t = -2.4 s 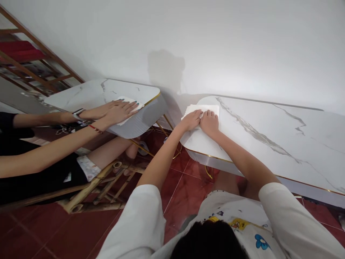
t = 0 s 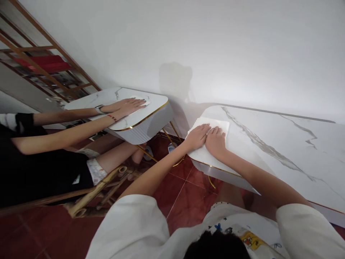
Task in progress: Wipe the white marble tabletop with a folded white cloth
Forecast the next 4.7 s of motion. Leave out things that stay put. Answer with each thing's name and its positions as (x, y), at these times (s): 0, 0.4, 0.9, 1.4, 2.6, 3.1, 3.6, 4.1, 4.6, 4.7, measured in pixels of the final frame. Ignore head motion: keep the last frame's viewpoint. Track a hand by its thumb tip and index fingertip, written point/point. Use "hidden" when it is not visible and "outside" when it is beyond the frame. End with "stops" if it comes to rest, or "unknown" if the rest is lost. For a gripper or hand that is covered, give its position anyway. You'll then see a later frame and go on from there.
folded white cloth: (208, 132) (203, 143) (202, 146) (202, 145) (200, 144) (205, 149) (219, 129) (223, 115) (226, 108) (227, 109)
left hand: (207, 135)/(212, 129) (200, 150)/(206, 141) (200, 151)/(205, 141) (200, 151)/(204, 141) (197, 149)/(201, 140) (200, 158)/(206, 147) (215, 132)/(219, 124) unknown
right hand: (210, 135)/(212, 128) (202, 150)/(205, 140) (202, 152)/(200, 138) (203, 152)/(201, 135) (198, 150)/(202, 139) (203, 159)/(205, 147) (219, 133)/(220, 125) (224, 114)/(224, 112) (227, 108)/(228, 104) (227, 108)/(228, 104)

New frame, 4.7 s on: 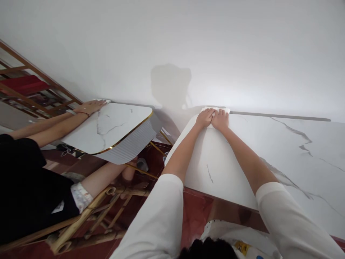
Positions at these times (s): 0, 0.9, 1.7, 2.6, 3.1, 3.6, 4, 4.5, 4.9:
folded white cloth: (215, 115) (216, 128) (201, 162) (218, 138) (218, 122) (217, 116) (222, 115) (225, 118) (222, 123)
left hand: (211, 115)/(215, 111) (213, 129)/(217, 123) (196, 166)/(201, 153) (216, 139)/(219, 131) (216, 122)/(219, 116) (215, 116)/(218, 112) (220, 115)/(223, 111) (222, 118)/(225, 113) (221, 124)/(224, 118)
right hand: (214, 115)/(216, 110) (215, 131)/(218, 124) (198, 172)/(201, 156) (218, 140)/(218, 134) (218, 123)/(217, 119) (218, 117)/(217, 113) (223, 116)/(222, 112) (223, 119)/(225, 115) (222, 126)/(224, 121)

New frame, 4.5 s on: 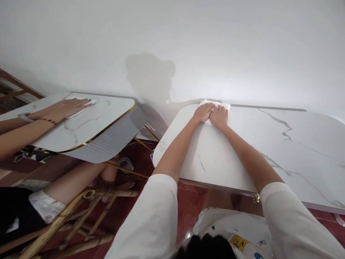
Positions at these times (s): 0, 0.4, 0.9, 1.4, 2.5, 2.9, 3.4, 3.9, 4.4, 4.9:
folded white cloth: (215, 110) (212, 115) (208, 133) (204, 155) (214, 122) (214, 112) (214, 107) (220, 108) (222, 115) (219, 136)
left hand: (211, 110)/(215, 106) (210, 116)/(213, 111) (206, 134)/(209, 126) (199, 156)/(203, 143) (213, 123)/(215, 117) (213, 113)/(215, 109) (212, 107)/(215, 104) (219, 108)/(221, 104) (221, 116)/(223, 110) (219, 138)/(220, 129)
right hand: (213, 111)/(215, 107) (212, 118)/(214, 113) (208, 137)/(210, 128) (203, 161)/(204, 147) (216, 125)/(215, 118) (215, 114)/(214, 110) (215, 107)/(214, 105) (222, 108)/(221, 105) (223, 117)/(223, 112) (223, 140)/(222, 131)

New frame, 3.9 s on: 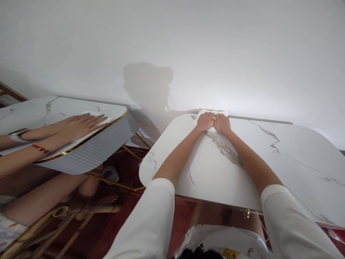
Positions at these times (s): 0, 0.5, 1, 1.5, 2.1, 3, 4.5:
folded white cloth: (212, 118) (214, 125) (211, 147) (209, 170) (216, 174) (217, 126) (224, 121)
left hand: (211, 118)/(214, 115) (213, 126)/(216, 121) (210, 149)/(212, 139) (206, 175)/(209, 160) (217, 177)/(218, 162) (217, 126)/(218, 122) (223, 121)/(225, 118)
right hand: (215, 119)/(213, 116) (215, 128)/(215, 123) (214, 152)/(214, 142) (210, 179)/(211, 163) (221, 181)/(218, 166) (220, 127)/(218, 122) (227, 122)/(225, 119)

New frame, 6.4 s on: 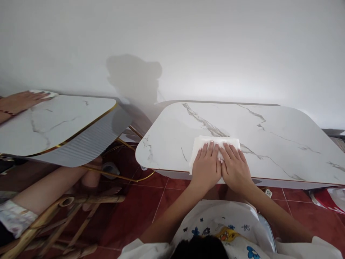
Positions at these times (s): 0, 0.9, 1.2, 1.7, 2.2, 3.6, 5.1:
folded white cloth: (216, 154) (221, 121) (220, 113) (218, 108) (219, 105) (226, 128) (234, 123)
left hand: (217, 159)/(219, 144) (223, 121)/(223, 115) (221, 112)/(221, 108) (219, 107)/(220, 103) (220, 106)/(220, 101) (228, 129)/(228, 122) (237, 123)/(237, 119)
right hand: (222, 161)/(217, 148) (225, 122)/(223, 116) (224, 113)/(222, 109) (223, 108)/(220, 104) (223, 106)/(221, 102) (232, 130)/(229, 122) (240, 124)/(237, 117)

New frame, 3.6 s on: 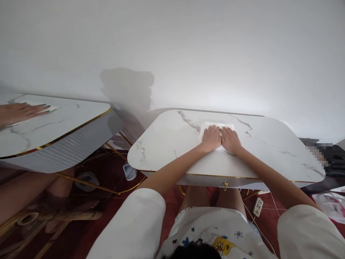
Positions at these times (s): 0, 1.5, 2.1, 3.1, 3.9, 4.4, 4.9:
folded white cloth: (217, 134) (225, 130) (221, 118) (225, 116) (225, 137) (228, 158) (236, 159)
left hand: (219, 135)/(219, 129) (227, 130)/(227, 126) (223, 117)/(223, 115) (227, 116)/(227, 114) (230, 138)/(227, 131) (233, 161)/(231, 149) (242, 162)/(239, 148)
right hand: (222, 136)/(220, 129) (230, 131)/(227, 125) (226, 118)/(223, 114) (230, 116)/(227, 114) (232, 139)/(228, 132) (236, 161)/(230, 150) (245, 162)/(238, 150)

